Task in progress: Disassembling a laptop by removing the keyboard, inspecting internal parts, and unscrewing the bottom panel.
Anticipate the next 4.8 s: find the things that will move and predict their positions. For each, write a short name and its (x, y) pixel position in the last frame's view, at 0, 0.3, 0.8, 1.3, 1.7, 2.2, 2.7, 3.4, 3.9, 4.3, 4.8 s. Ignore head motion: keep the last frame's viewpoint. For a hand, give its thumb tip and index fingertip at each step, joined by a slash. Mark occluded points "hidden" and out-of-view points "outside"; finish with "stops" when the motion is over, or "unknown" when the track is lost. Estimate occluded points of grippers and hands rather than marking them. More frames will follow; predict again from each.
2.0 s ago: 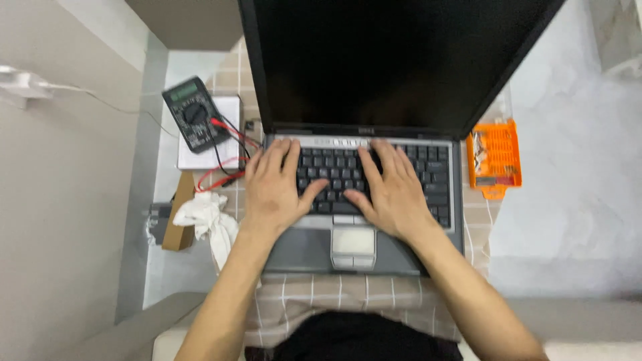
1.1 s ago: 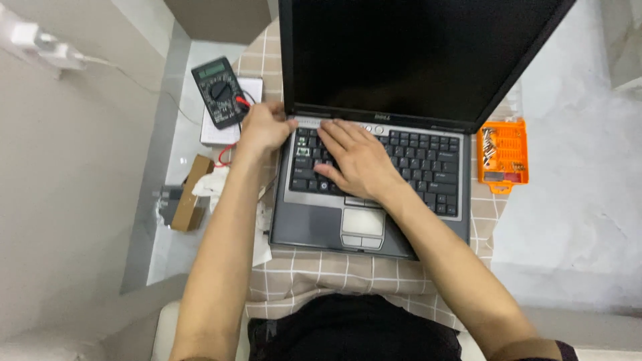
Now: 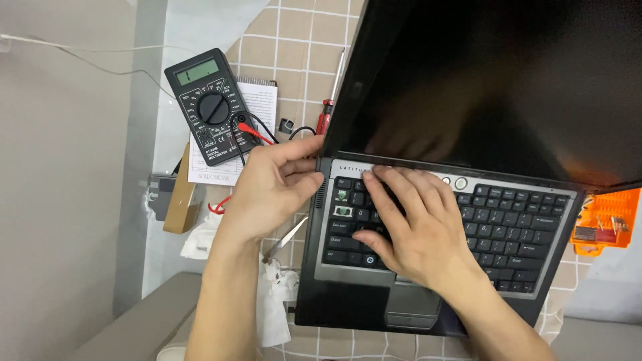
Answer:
gray Dell laptop: (441, 206) (435, 205) (424, 206) (444, 213) (438, 210) (414, 206) (429, 205) (456, 208) (513, 253) (544, 310) (613, 294)
left hand: (320, 177)/(333, 140) (324, 180)/(329, 137) (329, 178)/(325, 142) (334, 173)/(331, 139) (328, 186)/(325, 141) (319, 179)/(327, 149) (323, 178)/(340, 149) (304, 136)/(347, 133) outside/(493, 235) unknown
right hand: (353, 231)/(368, 175) (338, 232)/(356, 173) (337, 230)/(350, 173) (336, 226)/(349, 177) (341, 226)/(355, 171) (364, 240)/(381, 185) (367, 233)/(371, 187) outside/(624, 214) outside outside outside

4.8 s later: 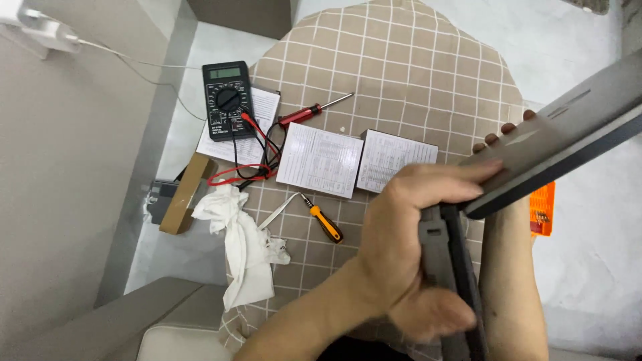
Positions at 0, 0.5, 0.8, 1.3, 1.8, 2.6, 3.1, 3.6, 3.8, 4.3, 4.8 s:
gray Dell laptop: (481, 206) (456, 204) (415, 182) (404, 180) (401, 184) (405, 191) (400, 193) (407, 194) (430, 243) (415, 252) (406, 247)
left hand: (468, 316)/(467, 189) (398, 183)/(432, 163) (341, 142)/(333, 170) (313, 152)/(322, 146) (299, 157)/(307, 146) (309, 149)/(311, 166) (300, 113)/(284, 122) unknown
right hand: (525, 124)/(532, 127) (527, 127)/(525, 122) (533, 129)/(569, 131) (496, 161)/(487, 159) (495, 179)/(488, 188) (512, 195)/(486, 204) (504, 200)/(487, 204) (542, 206)/(490, 195) (566, 213)/(494, 202) (521, 214)/(526, 194) (492, 221)/(484, 208)

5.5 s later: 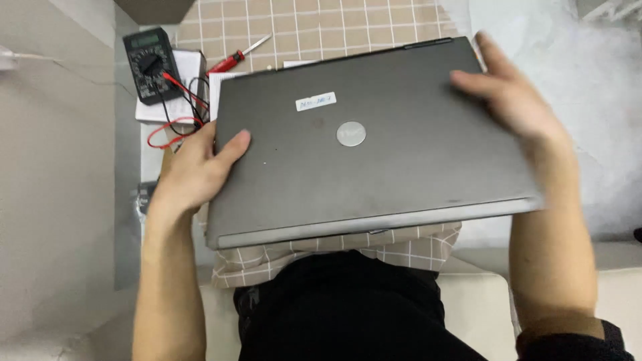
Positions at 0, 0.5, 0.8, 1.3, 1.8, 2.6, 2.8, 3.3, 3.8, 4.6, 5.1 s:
gray Dell laptop: (361, 145) (386, 201) (357, 172) (360, 194) (365, 194) (345, 188) (343, 191) (329, 190) (283, 175) (371, 163) (372, 165)
left hand: (244, 135)/(222, 144) (228, 179)/(267, 173) (229, 180)/(240, 199) (226, 167)/(251, 171) (340, 216)/(319, 178) (283, 232)/(249, 174) (231, 247)/(208, 200) (220, 243)/(204, 197) (193, 195)/(211, 156) (253, 162)/(236, 120) (300, 107)/(292, 81)
right hand: (458, 78)/(462, 42) (584, 203)/(533, 134) (467, 190)/(455, 206) (523, 211)/(500, 163) (521, 221)/(504, 184) (337, 193)/(339, 189) (345, 197)/(336, 192) (262, 214)/(284, 195) (322, 213)/(354, 143) (474, 195)/(468, 159) (479, 224)/(495, 180)

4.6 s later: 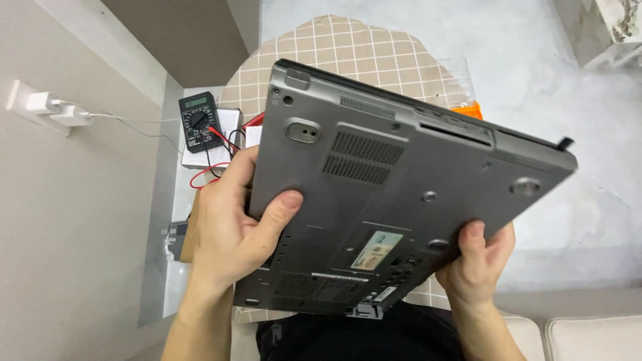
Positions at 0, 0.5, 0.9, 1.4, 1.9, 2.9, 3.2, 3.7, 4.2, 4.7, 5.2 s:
gray Dell laptop: (386, 196) (387, 198) (355, 218) (353, 220) (355, 226) (365, 234) (394, 235) (392, 233) (376, 214) (369, 211) (364, 211)
orange and black screwdriver: (284, 188) (284, 188) (284, 188) (284, 188) (284, 188) (284, 188) (284, 188) (268, 167) (258, 182) (279, 193) (281, 197)
left hand: (293, 193)/(279, 162) (329, 151)/(321, 133) (389, 144)/(353, 162) (407, 157)/(370, 170) (368, 181)/(355, 156) (271, 202)/(259, 188) (269, 201)/(260, 187) (262, 185)/(265, 161) (255, 184)/(235, 149) (267, 188)/(261, 160) (272, 196)/(269, 173)
right hand: (477, 223)/(471, 193) (488, 251)/(500, 213) (454, 241)/(449, 238) (443, 261)/(433, 258) (444, 265)/(442, 265) (450, 259)/(440, 265) (472, 268)/(461, 277) (472, 267)/(460, 274) (453, 242)/(441, 253) (463, 262)/(451, 258) (456, 268)/(452, 269)

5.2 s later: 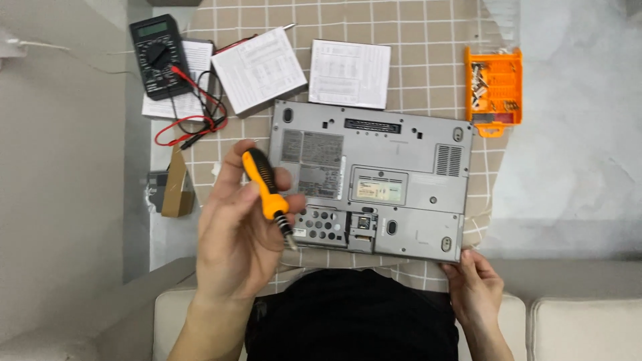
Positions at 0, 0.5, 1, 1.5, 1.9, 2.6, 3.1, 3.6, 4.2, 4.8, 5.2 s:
gray Dell laptop: (368, 180) (358, 185) (364, 181) (365, 180) (366, 180) (363, 181) (365, 179) (364, 180) (367, 179) (356, 174) (367, 174)
orange and black screwdriver: (268, 193) (303, 194) (258, 203) (252, 204) (255, 207) (247, 215) (251, 262) (250, 259) (239, 264) (288, 288) (341, 270)
left hand: (257, 187)/(252, 150) (262, 190)/(255, 160) (240, 203)/(224, 182) (238, 203)/(225, 181) (240, 203)/(225, 182) (224, 203)/(211, 182) (265, 249)/(252, 230) (266, 242)/(251, 227) (252, 237)/(222, 227) (304, 245)/(275, 229) (304, 232)/(297, 237)
right hand: (466, 252)/(460, 251) (464, 261)/(463, 254) (453, 264)/(460, 256) (454, 263)/(465, 256) (454, 261)/(461, 259) (462, 255)/(463, 252) (464, 262)/(461, 253) (457, 266)/(462, 256) (482, 275)/(492, 269) (471, 269)/(477, 271) (483, 261)/(491, 260)

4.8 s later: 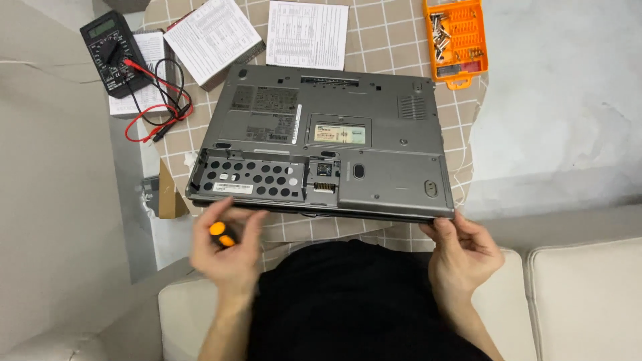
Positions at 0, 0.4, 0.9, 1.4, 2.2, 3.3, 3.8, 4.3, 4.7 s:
gray Dell laptop: (326, 142) (334, 138) (340, 139) (334, 148) stops
orange and black screwdriver: (223, 236) (277, 211) (283, 210) (305, 225) (325, 215) (288, 145) (313, 113) (308, 84) (337, 54)
small crumpled white tissue: (191, 160) (191, 160) (191, 160) (191, 160) (191, 160) (191, 160) (191, 160) (183, 158) (297, 68)
left hand: (268, 210)/(234, 196) (265, 197)/(259, 203) (272, 197)/(265, 203) (311, 228)/(309, 224) (328, 223)/(325, 214) (256, 120)/(285, 120) (321, 137)/(308, 116) (191, 160)/(185, 160) (292, 53)/(290, 45)
right hand: (444, 217)/(451, 218) (456, 208)/(465, 207) (482, 198)/(459, 191) (425, 200)/(436, 192) (416, 200)/(435, 192) (311, 194)/(320, 177) (329, 66)/(325, 75) (290, 52)/(288, 46) (299, 64)/(303, 49)

